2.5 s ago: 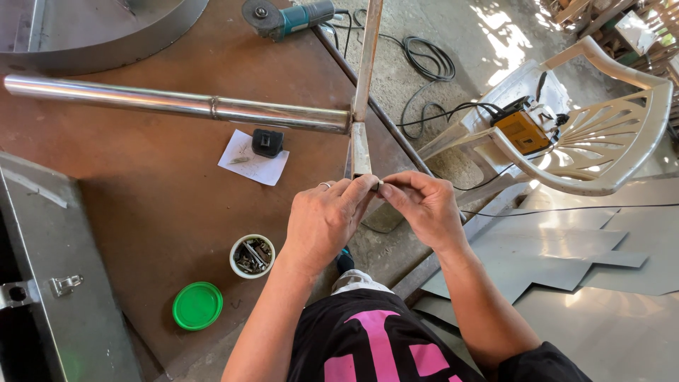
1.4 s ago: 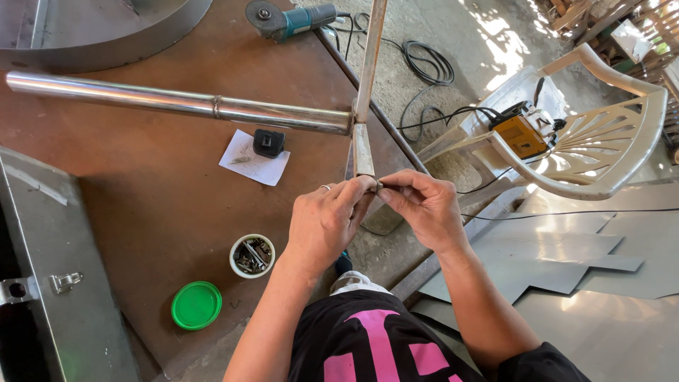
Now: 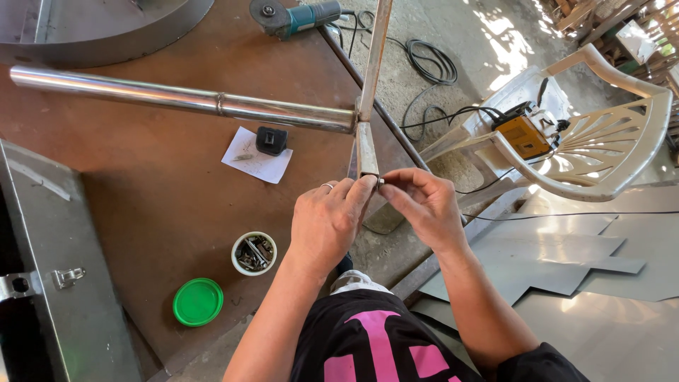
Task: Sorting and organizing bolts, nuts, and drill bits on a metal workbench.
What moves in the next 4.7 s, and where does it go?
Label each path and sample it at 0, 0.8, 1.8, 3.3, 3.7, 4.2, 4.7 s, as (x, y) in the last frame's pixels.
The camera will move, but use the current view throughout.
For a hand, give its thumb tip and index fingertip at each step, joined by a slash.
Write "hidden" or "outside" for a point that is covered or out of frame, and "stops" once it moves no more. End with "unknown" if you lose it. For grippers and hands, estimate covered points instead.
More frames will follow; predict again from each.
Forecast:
right hand: (386, 192)/(385, 179) (384, 188)/(381, 179) (385, 187)/(383, 178) (384, 190)/(382, 178) (387, 179)/(380, 187) stops

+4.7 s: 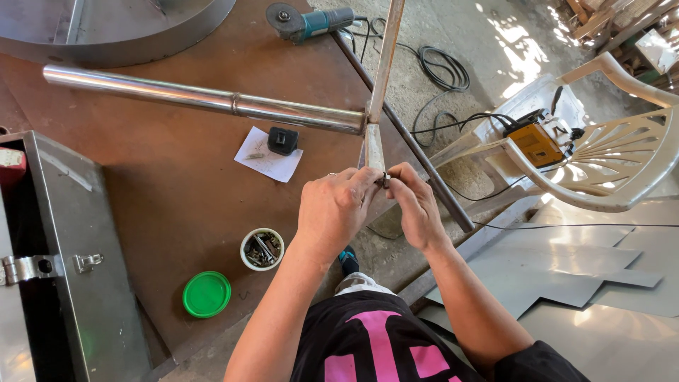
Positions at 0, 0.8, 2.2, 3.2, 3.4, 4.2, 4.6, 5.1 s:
short steel bolt: (386, 179) (385, 179) (391, 176) (383, 173) (383, 175) (316, 237) (297, 248) (310, 242)
steel washer: hidden hidden hidden hidden hidden (315, 237) (296, 248) (309, 242)
steel hex nut: hidden hidden hidden hidden hidden (308, 238) (291, 249) hidden
left hand: (373, 187)/(373, 176) (369, 190)/(372, 177) (379, 188)/(380, 167) (370, 185)/(373, 170) (369, 187)/(372, 172) (309, 247)/(314, 234) (291, 256)/(295, 248) (301, 250)/(305, 242)
right hand: (394, 178)/(386, 191) (396, 173)/(391, 192) (410, 166)/(398, 181) (390, 179)/(387, 174) (389, 182)/(390, 174) (326, 245)/(324, 231) (308, 248)/(301, 245) (316, 241)/(313, 236)

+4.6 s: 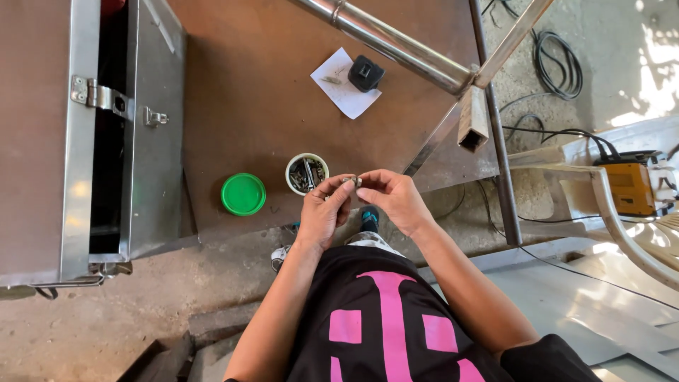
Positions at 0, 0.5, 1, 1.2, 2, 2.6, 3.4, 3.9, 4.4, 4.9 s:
left hand: (349, 186)/(354, 181) (355, 187)/(360, 182) (355, 183)/(363, 180) (351, 183)/(359, 181) (347, 182)/(354, 179) (348, 180)/(355, 182) (352, 176)/(354, 181) (355, 172)/(358, 176) (354, 170)/(356, 175) (348, 169)/(353, 177)
right hand: (366, 186)/(360, 181) (371, 185)/(369, 180) (376, 184)/(375, 180) (372, 182)/(372, 179) (366, 180)/(366, 177) (366, 179)/(367, 177) (370, 177)/(367, 182) (369, 176)/(368, 177) (371, 171)/(366, 178) (364, 180)/(368, 173)

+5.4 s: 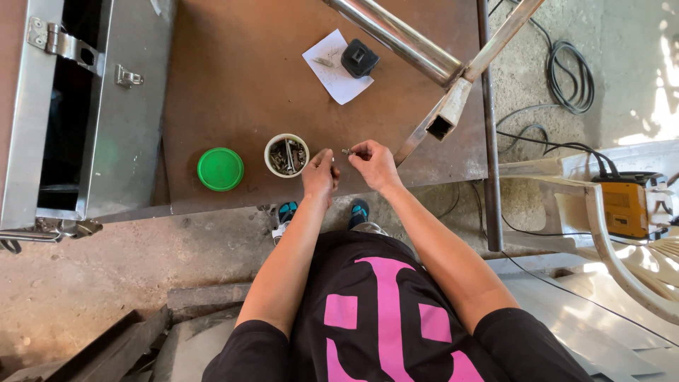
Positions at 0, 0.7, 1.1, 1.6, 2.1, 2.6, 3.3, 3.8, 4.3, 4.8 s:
short steel bolt: (347, 152) (355, 157) (362, 167) (357, 164) (352, 160) (347, 157) (350, 156) (349, 158) (349, 159) (347, 164)
left hand: (332, 151)/(335, 152) (327, 160)/(325, 160) (314, 166)/(337, 166) (322, 162)/(337, 158) (340, 156)/(341, 162) stops
right hand: (350, 158)/(353, 152) (360, 161)/(357, 159) (362, 156)/(359, 157) (340, 168)/(341, 163) (346, 167)/(344, 171) (349, 164)/(346, 166) (350, 164)/(349, 165) stops

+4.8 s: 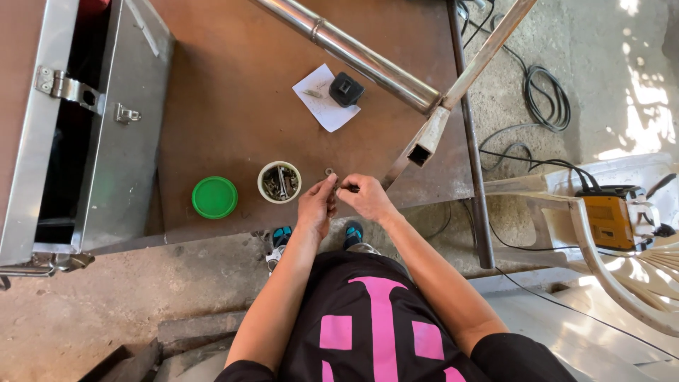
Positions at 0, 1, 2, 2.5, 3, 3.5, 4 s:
left hand: (330, 178)/(334, 183) (326, 172)/(332, 195) (322, 174)/(327, 195) stops

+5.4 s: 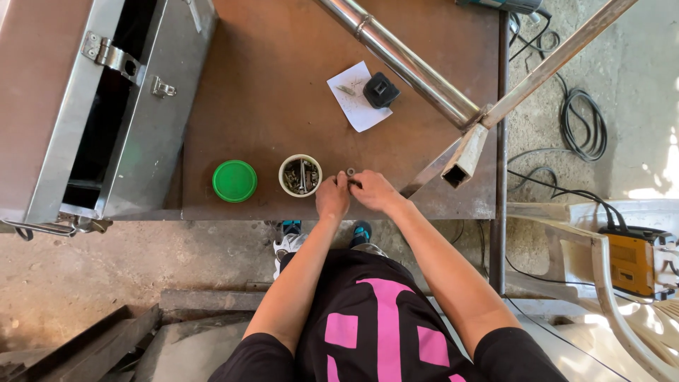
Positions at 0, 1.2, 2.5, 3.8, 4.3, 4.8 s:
left hand: (343, 171)/(342, 183) (336, 188)/(335, 192) (350, 185)/(343, 184) (326, 158)/(343, 169) (357, 160)/(357, 174) (356, 160)/(358, 176)
right hand: (353, 183)/(355, 178) (347, 177)/(348, 168) (354, 175)/(356, 168) (343, 193)/(338, 183) (367, 164)/(363, 164) (368, 172)/(364, 167)

